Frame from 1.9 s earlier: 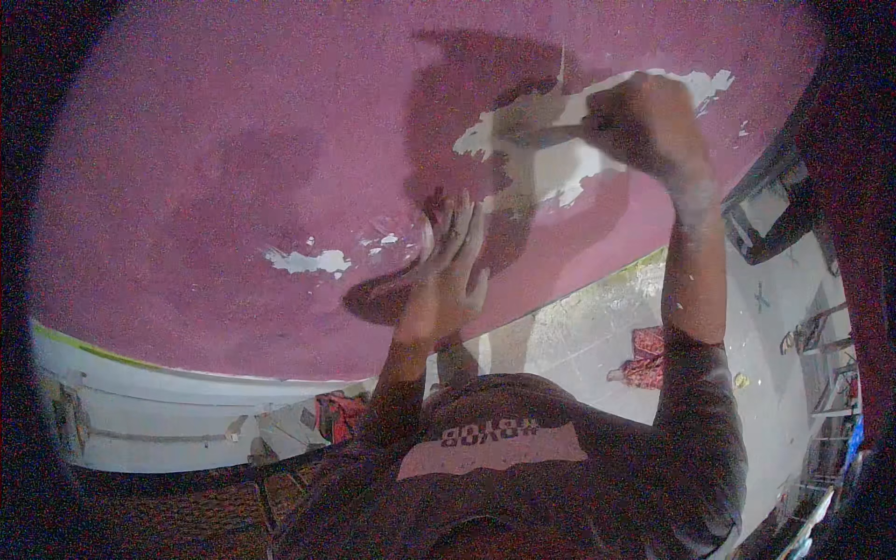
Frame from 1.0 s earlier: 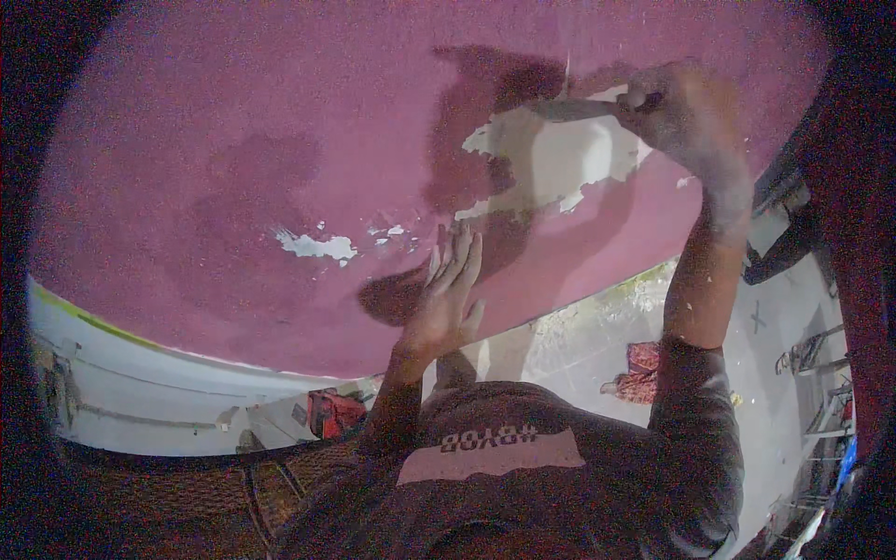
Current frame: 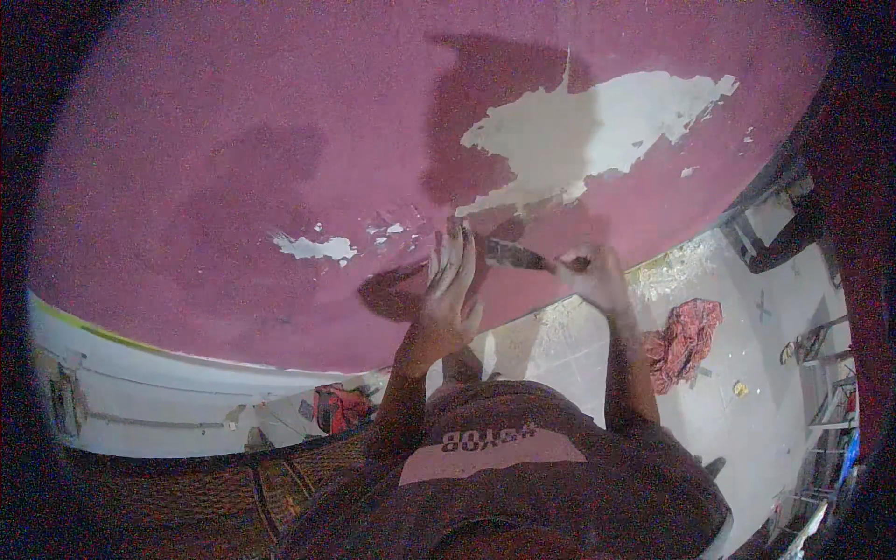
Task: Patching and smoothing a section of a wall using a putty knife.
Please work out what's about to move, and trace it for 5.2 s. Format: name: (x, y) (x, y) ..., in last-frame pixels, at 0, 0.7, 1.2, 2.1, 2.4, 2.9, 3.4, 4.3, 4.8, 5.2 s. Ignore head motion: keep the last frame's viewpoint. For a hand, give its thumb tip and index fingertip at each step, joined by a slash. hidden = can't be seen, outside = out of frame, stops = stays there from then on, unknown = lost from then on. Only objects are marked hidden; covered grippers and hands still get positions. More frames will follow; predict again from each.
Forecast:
metal putty knife: (538, 262) (511, 296) (505, 297) (477, 327) (463, 378) (479, 428) (520, 368) (572, 178) (582, 168) (562, 176)
left hand: (481, 298)/(471, 236) (486, 282)/(479, 276) (453, 274)/(454, 269) (421, 307)/(424, 299) (439, 379)/(427, 354) (459, 426)/(465, 422) (471, 369)/(470, 359) (454, 206)/(434, 176) (453, 210)/(433, 186) (452, 217)/(435, 186)
right hand: (554, 265)/(565, 262) (524, 313)/(527, 321) (519, 308)/(524, 318) (495, 333)/(492, 346) (481, 383)/(482, 381) (491, 454)/(491, 438) (541, 378)/(541, 367) (601, 177)/(605, 173) (612, 169)/(619, 168) (590, 182)/(596, 173)

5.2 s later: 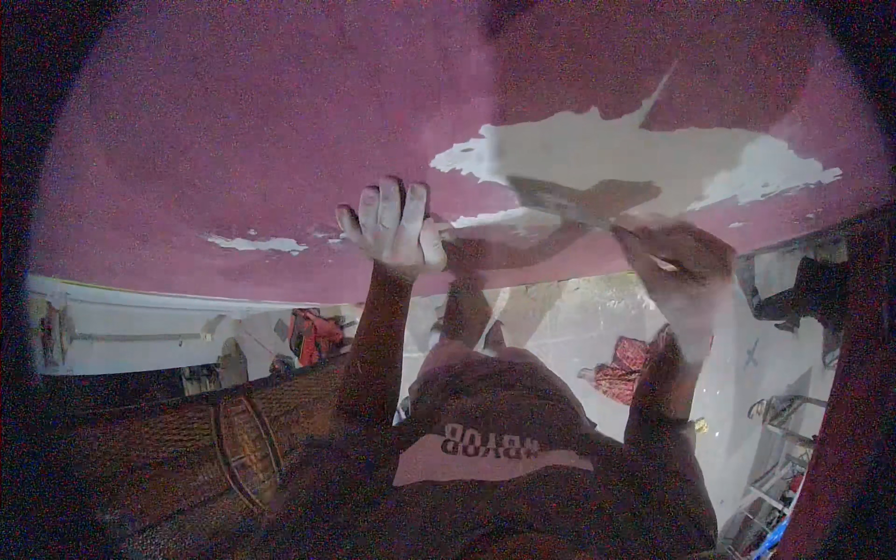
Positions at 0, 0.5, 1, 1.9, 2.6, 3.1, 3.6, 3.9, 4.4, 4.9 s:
metal putty knife: (588, 217) (612, 206) (604, 204) (644, 221) (621, 190) (606, 204) (582, 218) (624, 216) (614, 208) (584, 212)
left hand: (429, 223)/(414, 179) (432, 219)/(419, 176) (456, 230)/(428, 190) (441, 292)/(417, 233) (439, 245)/(416, 193) (437, 249)/(415, 200) (437, 256)/(415, 211) (433, 256)/(411, 206) (434, 252)/(410, 200) (438, 240)/(409, 190)
right hand: (623, 239)/(635, 233) (645, 234)/(661, 237) (634, 231)/(653, 241) (672, 261)/(689, 259) (670, 229)/(681, 221) (656, 228)/(667, 219) (625, 235)/(633, 236) (652, 238)/(659, 233) (651, 242)/(657, 240) (626, 241)/(633, 242)

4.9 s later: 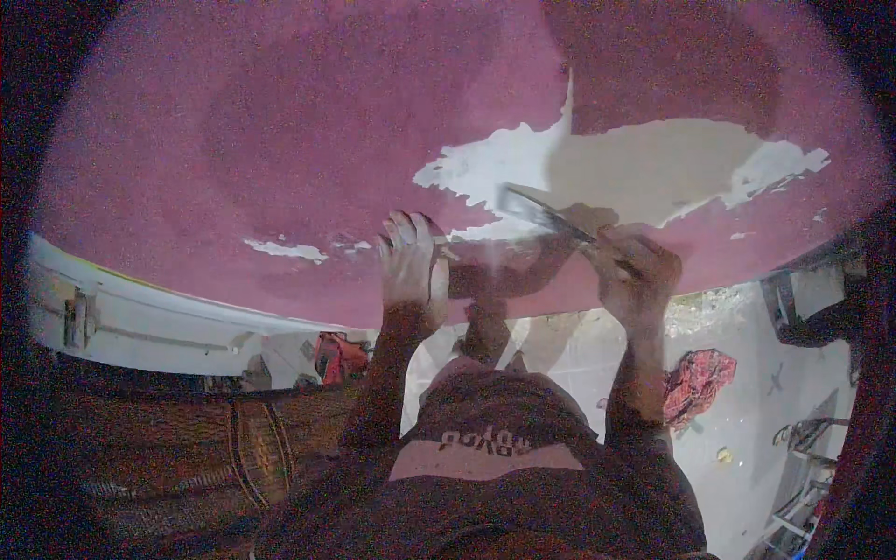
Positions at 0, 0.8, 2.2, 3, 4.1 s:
metal putty knife: (563, 227) (559, 227) (569, 261) (533, 251) (570, 250)
left hand: (439, 256)/(414, 213) (435, 262)/(413, 215) (442, 273)/(426, 228) (444, 266)/(430, 224) (482, 261)/(455, 217)
right hand: (604, 251)/(610, 252) (599, 248)/(609, 246) (581, 279)/(588, 281) (566, 274)/(575, 275) (581, 269)/(595, 280)

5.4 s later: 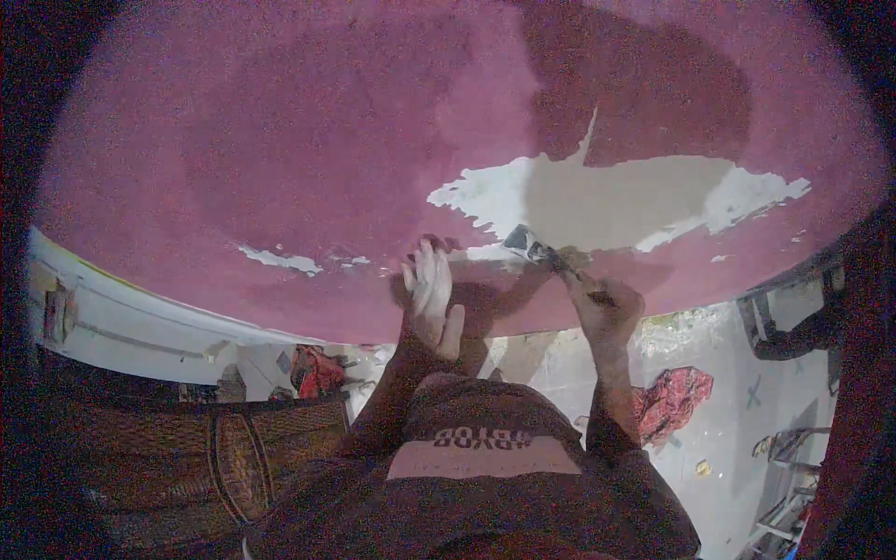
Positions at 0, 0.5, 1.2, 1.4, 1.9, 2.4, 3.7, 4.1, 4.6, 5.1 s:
metal putty knife: (550, 260) (575, 265) (573, 267) (578, 265) (555, 254) (568, 264) (598, 247) (553, 240) (573, 235) (572, 201)
left hand: (458, 304)/(440, 253) (453, 305)/(437, 260) (447, 309)/(458, 281) (450, 310)/(457, 280) (445, 300)/(449, 274) (428, 296)/(426, 270) (436, 245)/(434, 208) (427, 246)/(431, 211) stops
right hand: (579, 277)/(589, 286) (590, 285)/(603, 290) (583, 279)/(595, 281) (596, 280)/(607, 284) (575, 271)/(589, 273) (586, 280)/(598, 283) (627, 265)/(644, 274) (581, 258)/(603, 255) (592, 249)/(610, 248) (610, 218)/(625, 212)

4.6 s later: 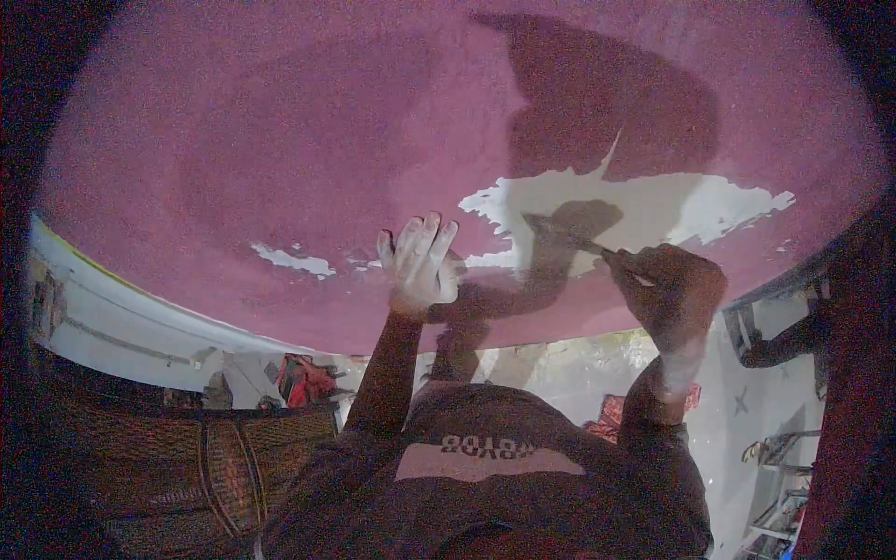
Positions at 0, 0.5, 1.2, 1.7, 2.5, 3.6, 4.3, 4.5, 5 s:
metal putty knife: (588, 246) (591, 215) (554, 228) (601, 221) (611, 229) (572, 240) (601, 235) (589, 238) (565, 241)
left hand: (438, 253)/(450, 222) (444, 253)/(457, 222) (444, 254)/(455, 223) (444, 255)/(454, 223) (467, 260)/(475, 222) (469, 265)/(472, 227) (474, 264)/(478, 227) (463, 266)/(468, 230) (468, 267)/(470, 232)
right hand: (605, 259)/(620, 259) (624, 231)/(638, 226) (608, 237)/(616, 231) (634, 239)/(637, 229) (633, 249)/(643, 239) (611, 250)/(631, 252) (626, 249)/(651, 243) (608, 242)/(634, 236) (604, 239)/(625, 237)

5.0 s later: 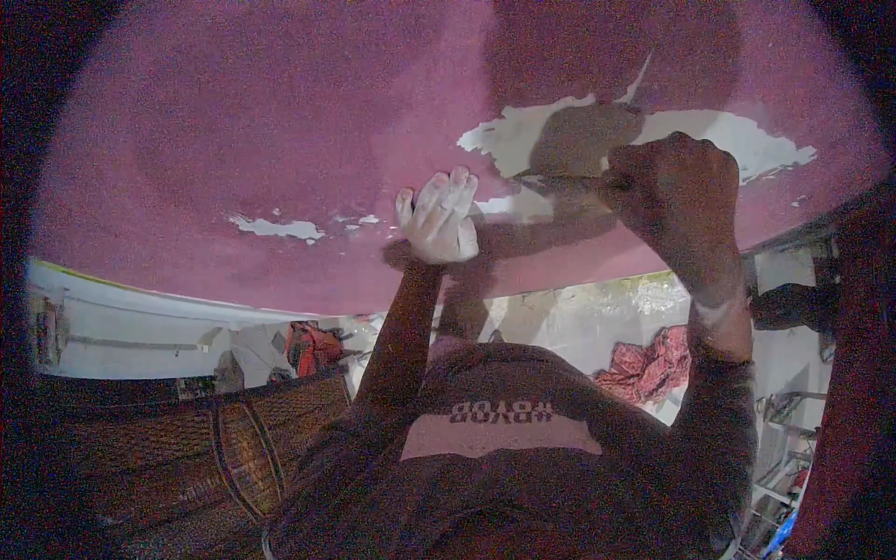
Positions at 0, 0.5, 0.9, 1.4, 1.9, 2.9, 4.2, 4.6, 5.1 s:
metal putty knife: (577, 183) (618, 204) (526, 257) (515, 274) (518, 288) (511, 229) (500, 240) (498, 239) (505, 254)
left hand: (468, 218)/(468, 179) (459, 221)/(469, 190) (494, 247)/(492, 234) (484, 269)/(462, 263) (447, 266)/(446, 252) (527, 260)/(527, 232) (509, 260)/(508, 246) (504, 261)/(505, 247) (516, 257)/(502, 235)
right hand: (622, 181)/(646, 178) (652, 212)/(669, 213) (544, 265)/(554, 269) (526, 291)/(532, 293) (535, 305)/(541, 302) (509, 256)/(519, 238) (493, 265)/(505, 242) (486, 286)/(507, 249) (497, 288)/(512, 266)

